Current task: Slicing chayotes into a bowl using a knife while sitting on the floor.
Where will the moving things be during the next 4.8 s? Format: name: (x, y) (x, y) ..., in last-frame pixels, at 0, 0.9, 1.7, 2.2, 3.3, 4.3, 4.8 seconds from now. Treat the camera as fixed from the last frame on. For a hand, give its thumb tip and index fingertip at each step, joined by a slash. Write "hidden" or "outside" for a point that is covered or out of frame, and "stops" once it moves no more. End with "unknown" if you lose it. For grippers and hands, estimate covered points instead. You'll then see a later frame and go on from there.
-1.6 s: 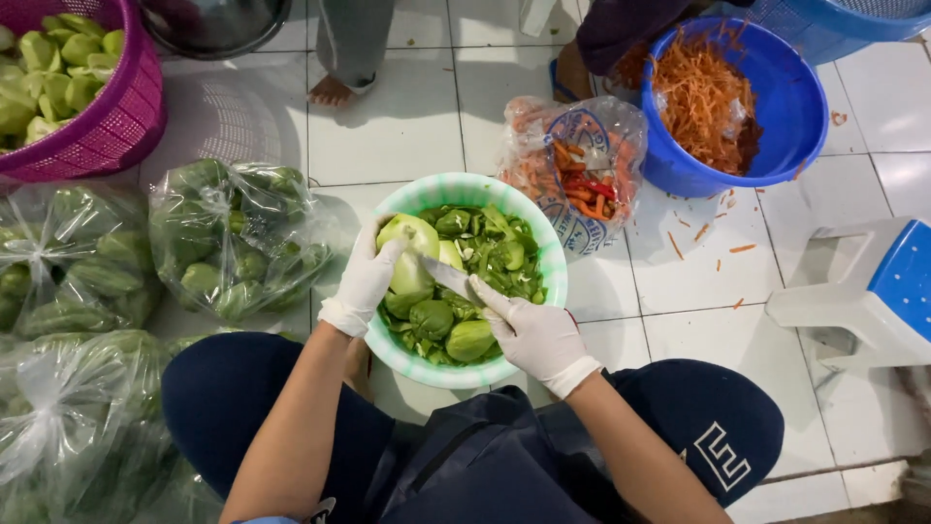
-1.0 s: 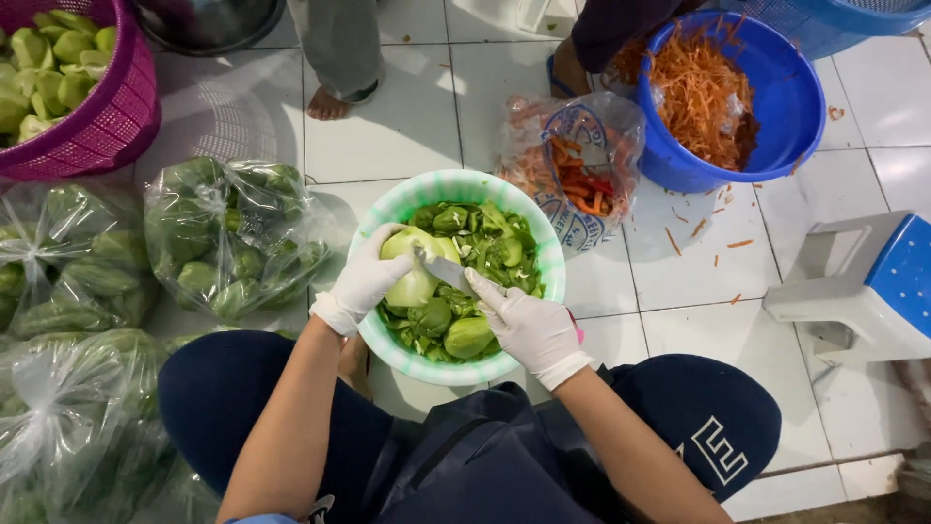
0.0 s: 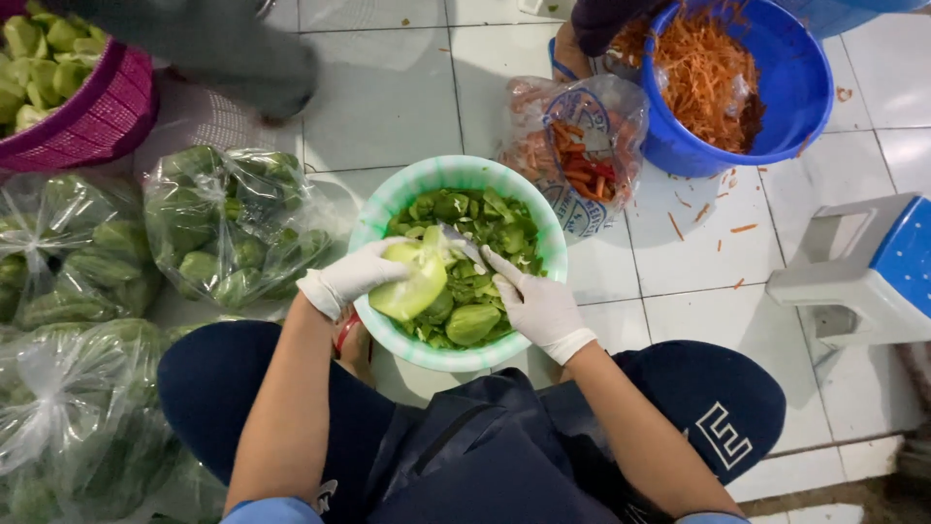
pink-handled knife: (471, 252) (493, 258) (490, 272) (535, 242) (503, 245) (480, 238) (436, 274)
peeled chayote half: (409, 279) (430, 256) outside hidden hidden hidden hidden
peeled chayote half: (442, 242) (442, 242) (442, 242) (442, 242) (460, 232) (433, 268) (397, 229)
left hand: (422, 282)/(426, 252) (432, 249)/(413, 231) outside (401, 243)/(392, 238) (455, 219)/(432, 240) (440, 245)/(433, 229) (391, 198)/(379, 188)
right hand: (495, 283)/(485, 254) (475, 258)/(488, 251) (484, 290)/(496, 272) (518, 269)/(517, 247) (480, 256)/(505, 254) (495, 262)/(498, 219) (468, 313)/(452, 275)

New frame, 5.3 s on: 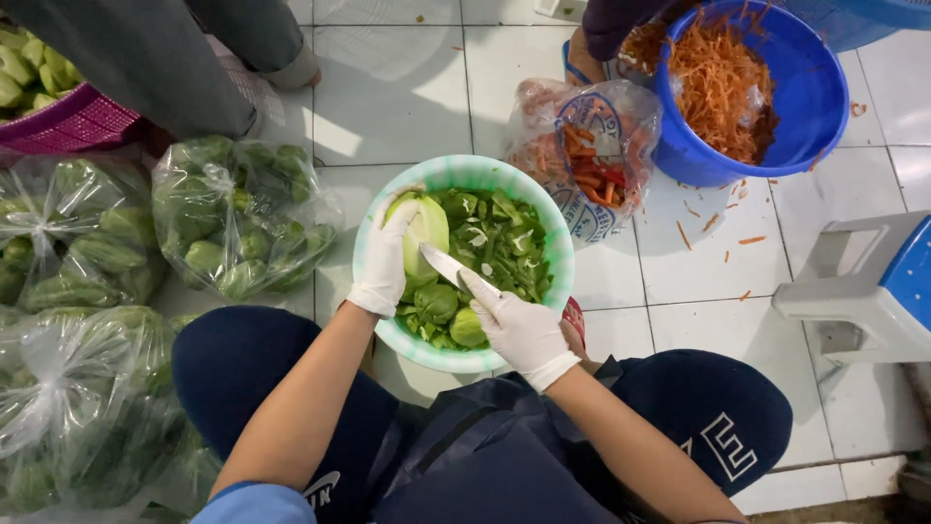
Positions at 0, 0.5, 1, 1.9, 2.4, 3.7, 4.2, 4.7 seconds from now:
pink-handled knife: (452, 271) (434, 266) (444, 261) (481, 250) (459, 259) (480, 302) (495, 272) (512, 246)
peeled chayote half: (420, 234) (413, 233) (419, 241) (432, 254) (458, 255) (95, 255) hidden hidden
left hand: (420, 206)/(421, 189) (404, 206)/(394, 195) (412, 213)/(394, 211) (421, 214)/(418, 219) (475, 276)/(453, 240) (43, 242)/(61, 248) (246, 178)/(245, 177) (452, 302)/(446, 288)
right hand: (474, 306)/(460, 270) (448, 303)/(442, 266) (458, 296)/(450, 260) (488, 269)/(484, 251) (467, 279)/(493, 238) (480, 305)/(485, 297) (486, 272)/(485, 249) (514, 255)/(523, 255)

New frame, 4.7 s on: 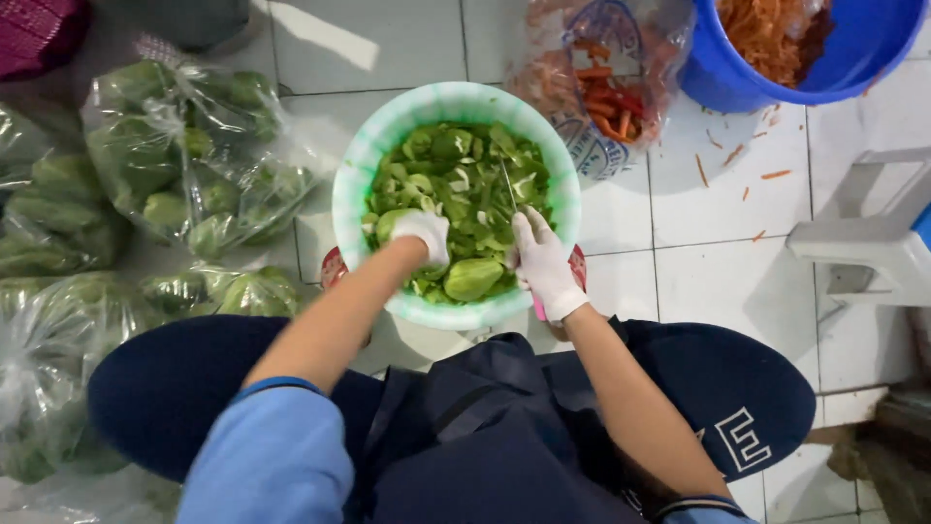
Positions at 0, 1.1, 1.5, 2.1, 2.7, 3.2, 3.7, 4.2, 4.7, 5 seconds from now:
pink-handled knife: (514, 204) (487, 223) (488, 215) (436, 260) (430, 242) (436, 220) (427, 214) (425, 218) (434, 215) (439, 214)
whole green chayote: (473, 278) (470, 248) (446, 275) (428, 242) (431, 231) (437, 229) (432, 239) (438, 252) stops
left hand: (447, 257)/(440, 240) (503, 280)/(447, 213) (434, 240)/(450, 248) (447, 268)/(399, 191) (455, 261)/(419, 215) (453, 264)/(420, 209) (446, 269)/(422, 201) (473, 302)/(454, 236) (438, 289)/(429, 215) (444, 288)/(435, 209)
right hand: (517, 217)/(526, 212) (492, 219)/(464, 257) (457, 274)/(480, 206) (462, 285)/(489, 224) (453, 274)/(465, 215) (461, 256)/(486, 202) (464, 268)/(467, 213) (468, 261)/(472, 215) (475, 268)/(463, 220) (481, 270)/(465, 217)

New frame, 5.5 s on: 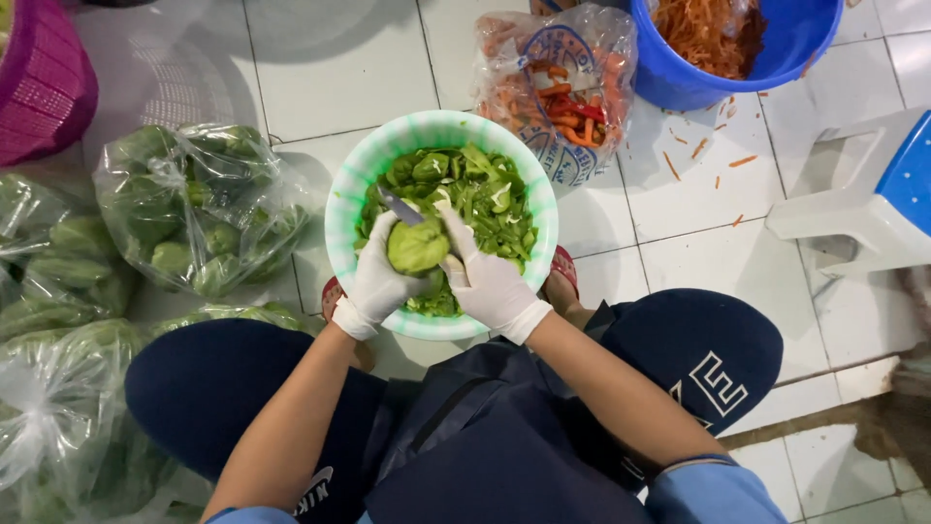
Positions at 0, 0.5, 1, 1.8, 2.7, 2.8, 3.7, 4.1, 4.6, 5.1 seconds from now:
pink-handled knife: (409, 213) (412, 211) (406, 222) (421, 207) (419, 232) (415, 249) (413, 245) (410, 232) (414, 226) (423, 218)
whole green chayote: (416, 245) (415, 249) (419, 244) (426, 237) (422, 244) (420, 243) (419, 239) (424, 254) (426, 248) (430, 261)
left hand: (441, 278)/(417, 210) (456, 273)/(414, 218) (407, 276)/(413, 189) (422, 202)/(430, 197) (394, 199)/(419, 210) (400, 202)/(416, 214) (409, 207)/(410, 197) (418, 209)/(429, 207) (427, 240)/(427, 206) (439, 254)/(433, 213)
right hand: (449, 258)/(444, 207) (455, 269)/(447, 219) (469, 268)/(448, 212) (463, 253)/(452, 210) (447, 254)/(452, 215) (444, 272)/(443, 224) (448, 275)/(447, 226) (447, 268)/(449, 240) (458, 260)/(443, 221) (473, 268)/(457, 210)

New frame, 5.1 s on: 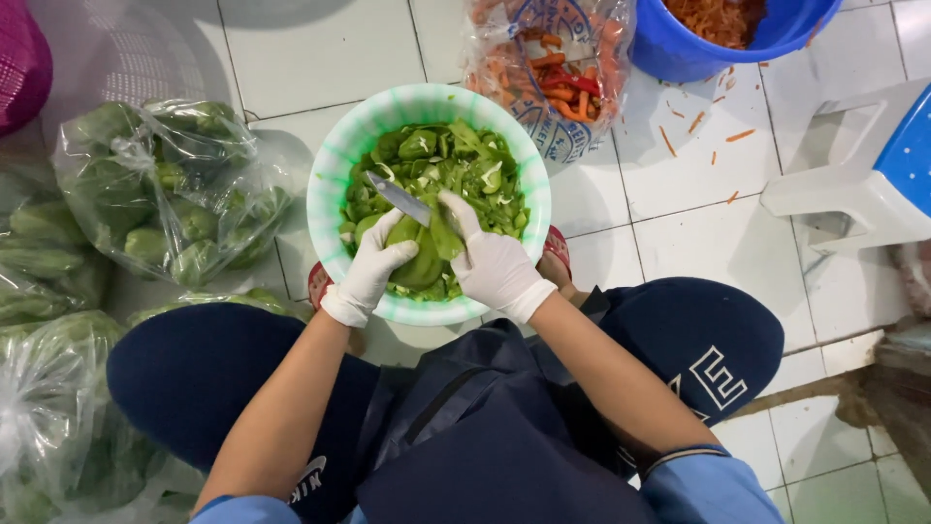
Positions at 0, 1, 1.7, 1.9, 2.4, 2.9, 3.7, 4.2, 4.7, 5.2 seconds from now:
pink-handled knife: (407, 204) (406, 205) (410, 235) (409, 227) (428, 197) (452, 226) (445, 245) (389, 238) (391, 225) (400, 221)
whole green chayote: (416, 249) (420, 245) (413, 242) (413, 238) (418, 235) (393, 223) (391, 221) (396, 224) (405, 229) (406, 225)
left hand: (425, 242)/(418, 197) (457, 268)/(432, 232) (443, 273)/(428, 217) (428, 275)/(412, 219) (444, 268)/(417, 213) (362, 184)/(375, 204) (365, 179)/(348, 216) (376, 188)/(395, 199) (395, 192)/(402, 192) (398, 186)/(397, 170)
right hand: (461, 255)/(443, 195) (439, 245)/(443, 206) (438, 263)/(437, 209) (435, 253)/(432, 205) (452, 215)/(452, 214) (444, 234)/(460, 240) (457, 215)/(434, 295) (425, 264)/(415, 216) (426, 256)/(432, 221) (434, 254)/(430, 212)

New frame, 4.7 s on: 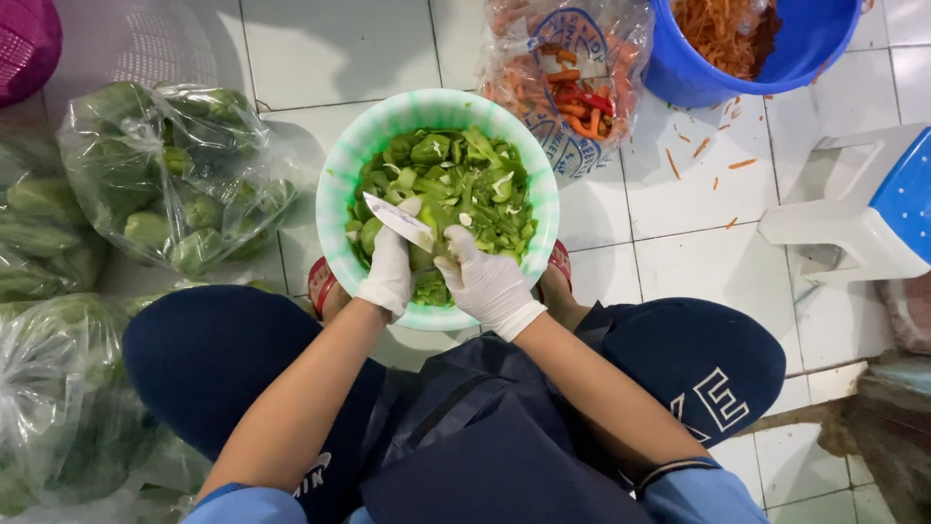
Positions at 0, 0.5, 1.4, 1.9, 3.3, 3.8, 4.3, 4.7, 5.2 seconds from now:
pink-handled knife: (409, 227) (419, 225) (480, 215) (434, 194) (401, 248) (404, 229) (413, 215) (422, 205) (466, 187)
whole green chayote: (423, 233) (425, 229) (426, 231) (435, 247) (416, 231) (421, 224) (430, 234) (435, 243) (442, 247)
left hand: (418, 195)/(422, 195) (422, 189)/(420, 173) (424, 201)/(419, 192) (445, 224)/(439, 214) (389, 200)/(417, 204) (414, 183)/(428, 192) (423, 192)/(429, 188) (433, 203)/(440, 193) (445, 218)/(446, 212)
right hand: (441, 261)/(449, 226) (452, 259)/(449, 218) (480, 236)/(480, 207) (462, 238)/(460, 190) (445, 279)/(431, 236) (445, 265)/(441, 217) (450, 261)/(450, 216) (456, 255)/(459, 209) (489, 205)/(482, 233)

